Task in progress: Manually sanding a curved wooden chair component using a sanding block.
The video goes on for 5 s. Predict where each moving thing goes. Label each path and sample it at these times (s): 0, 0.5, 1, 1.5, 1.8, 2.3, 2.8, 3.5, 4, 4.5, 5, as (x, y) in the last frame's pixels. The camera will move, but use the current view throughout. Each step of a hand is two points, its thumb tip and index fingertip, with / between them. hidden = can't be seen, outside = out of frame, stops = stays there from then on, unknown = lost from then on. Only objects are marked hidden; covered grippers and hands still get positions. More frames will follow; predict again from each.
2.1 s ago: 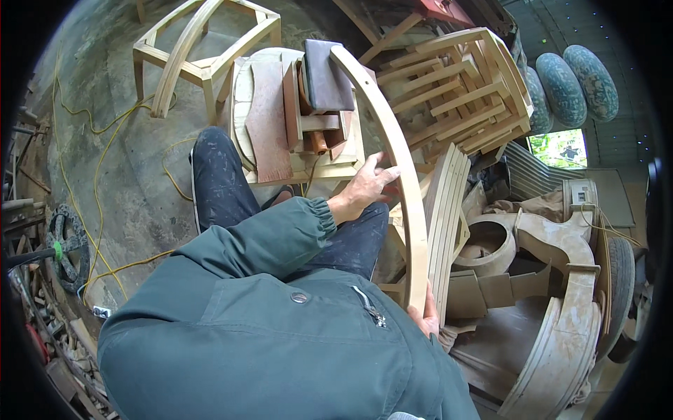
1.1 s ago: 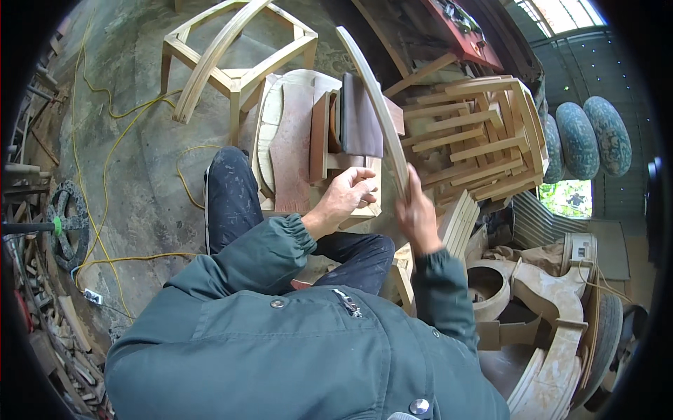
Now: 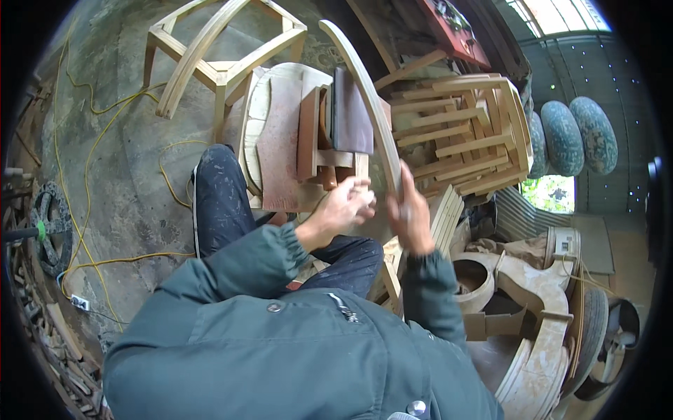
curved wooden chair piece: (383, 136) (372, 98) (385, 227) (415, 215) (400, 175) (390, 99) (426, 253) (369, 99) (429, 209) (457, 307) (438, 251)
left hand: (370, 192)/(368, 182) (353, 184)/(353, 177) (403, 197)/(398, 203) (429, 197)/(424, 205) (410, 173)/(403, 178) (357, 191)/(357, 187) (396, 206)/(384, 189) (304, 173)/(306, 166) (365, 170)/(360, 164) (451, 230)/(441, 236) (426, 184)/(425, 181)
right hand: (393, 197)/(405, 162) (386, 152)/(392, 122) (403, 348)/(414, 333) (456, 304)/(456, 285) (431, 234)/(433, 222) (390, 112)/(402, 102) (449, 332)/(469, 319) (375, 126)/(371, 110) (432, 257)/(439, 247) (459, 374)/(467, 365) (446, 352)/(448, 318)

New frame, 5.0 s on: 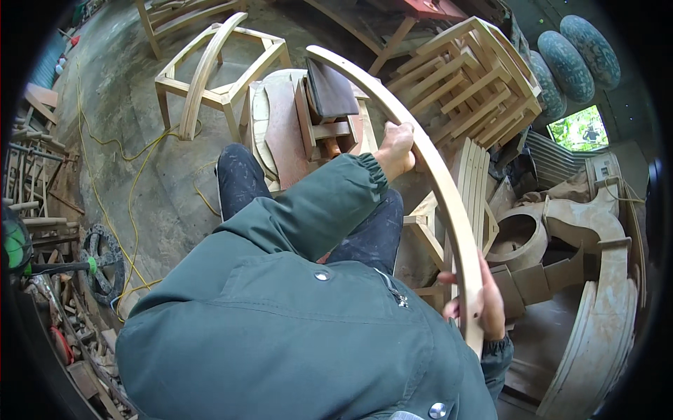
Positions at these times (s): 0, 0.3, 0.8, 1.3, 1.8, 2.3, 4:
curved wooden chair piece: (440, 173) (402, 133) (352, 75) (396, 145) (499, 89) (380, 172) (365, 115)
left hand: (410, 120)/(412, 121) (387, 110)/(389, 111) (334, 141)/(336, 137) (353, 122)/(360, 133) (519, 116)/(498, 71) (376, 183)/(388, 169) unknown
right hand: (479, 279)/(476, 244) (423, 233)/(438, 198) (352, 88)/(361, 72) (417, 272)/(438, 235) (445, 218)/(479, 197) (494, 255)/(501, 237) (407, 180)/(405, 166)

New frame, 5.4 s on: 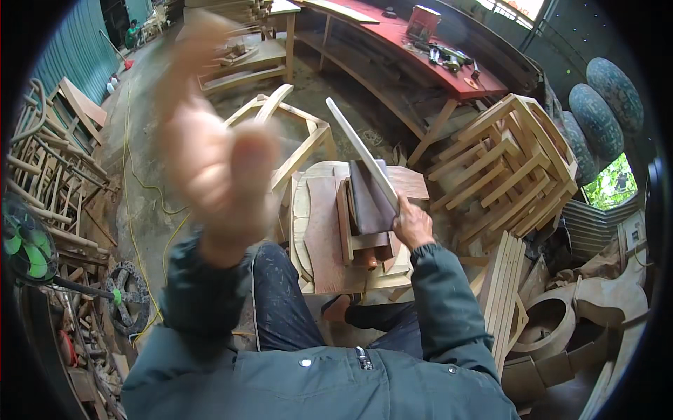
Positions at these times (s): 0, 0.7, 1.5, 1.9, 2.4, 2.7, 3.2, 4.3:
curved wooden chair piece: (373, 168) (447, 291) (389, 196) (374, 178) (409, 272) (412, 270) (384, 169) (456, 311)
left hand: (283, 130)/(273, 69) (438, 254)/(433, 246) (420, 225)/(411, 207) (396, 195)/(387, 179) (437, 310)/(427, 300) (442, 310)/(433, 298) (423, 203)/(416, 176) (503, 342)/(501, 334)
right hand: (402, 217)/(401, 195) outside/(485, 406) (454, 278)/(449, 244) (426, 262)/(425, 227) (479, 401)/(484, 380) (498, 397)/(497, 377) (452, 216)/(436, 188) (565, 407)/(574, 377)

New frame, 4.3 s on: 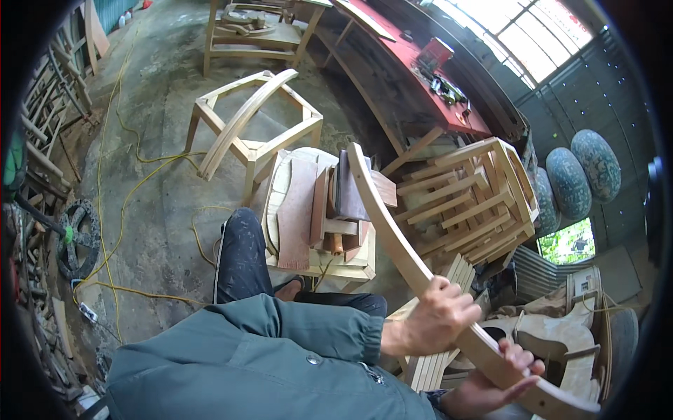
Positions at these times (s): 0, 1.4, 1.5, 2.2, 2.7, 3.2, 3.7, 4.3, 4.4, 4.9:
curved wooden chair piece: (429, 289) (426, 263) (438, 284) (435, 243) (435, 248) (420, 251) (442, 280) (409, 246) (417, 244) (368, 268)
left hand: (467, 325)/(466, 316) (396, 243)/(419, 210) (404, 255)/(423, 238) (410, 217)/(421, 214) (427, 223)/(432, 222) (406, 215)/(415, 212) (421, 242)/(426, 239) (386, 206)/(393, 198) (392, 212)/(400, 203) (358, 219)/(369, 221)
right hand: (533, 380)/(536, 358) (462, 374)/(483, 361) (486, 399)/(496, 379) (454, 318)/(463, 305) (457, 318)/(457, 300) (417, 365)/(445, 331) (460, 414)/(482, 384) (429, 366)/(448, 342) (459, 374)/(473, 349) (386, 404)/(388, 392)

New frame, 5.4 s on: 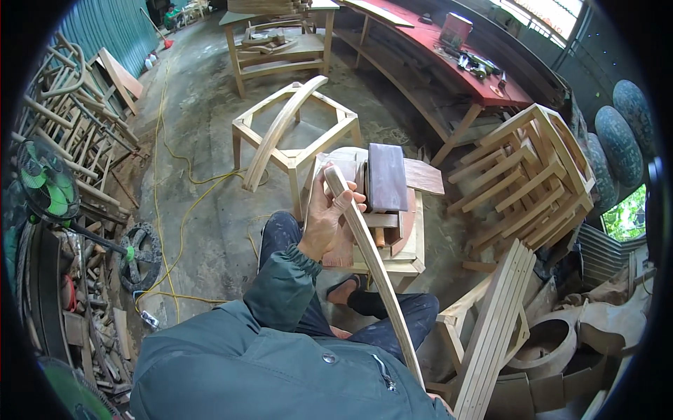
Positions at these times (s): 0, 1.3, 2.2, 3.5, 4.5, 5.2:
curved wooden chair piece: (376, 268) (384, 253) (422, 242) (402, 183) (400, 214) (391, 171)
left hand: (346, 190)/(340, 174) (357, 188)/(359, 187) (401, 167)/(384, 142) (367, 112)/(352, 97) (405, 199)/(389, 169) (382, 133)/(366, 110)
right hand: (422, 397)/(413, 395) (407, 383)/(420, 364) (411, 372)/(433, 355) (409, 294)/(432, 273) (390, 350)/(419, 329) (393, 293)/(416, 270)

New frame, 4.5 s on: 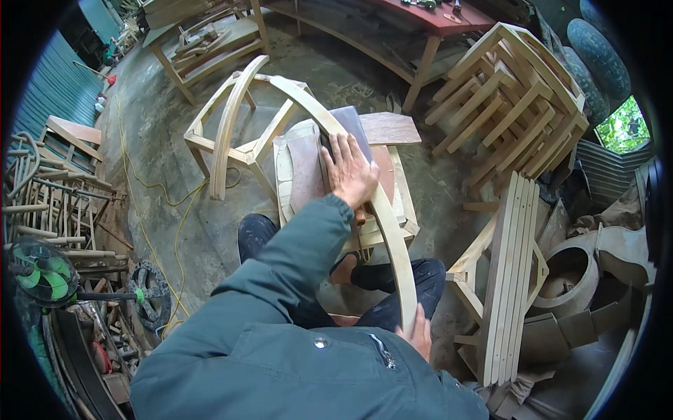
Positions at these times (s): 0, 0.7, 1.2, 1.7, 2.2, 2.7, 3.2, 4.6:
curved wooden chair piece: (370, 184) (348, 138) (320, 103) (300, 88) (308, 86) (346, 129) (375, 220) (337, 128)
left hand: (372, 165)/(345, 135) (330, 98)/(305, 79) (300, 75)/(264, 70) (288, 64)/(265, 71) (305, 70)/(270, 72) (354, 119)/(326, 100) (383, 185)/(354, 146) (325, 75)/(318, 58)
right hand: (398, 331)/(423, 303) (384, 273)/(402, 244) (372, 206)/(384, 178) (344, 151)/(353, 130) (354, 158)/(366, 137) (391, 259)/(406, 238) (430, 342)/(431, 328) (387, 226)/(387, 195)

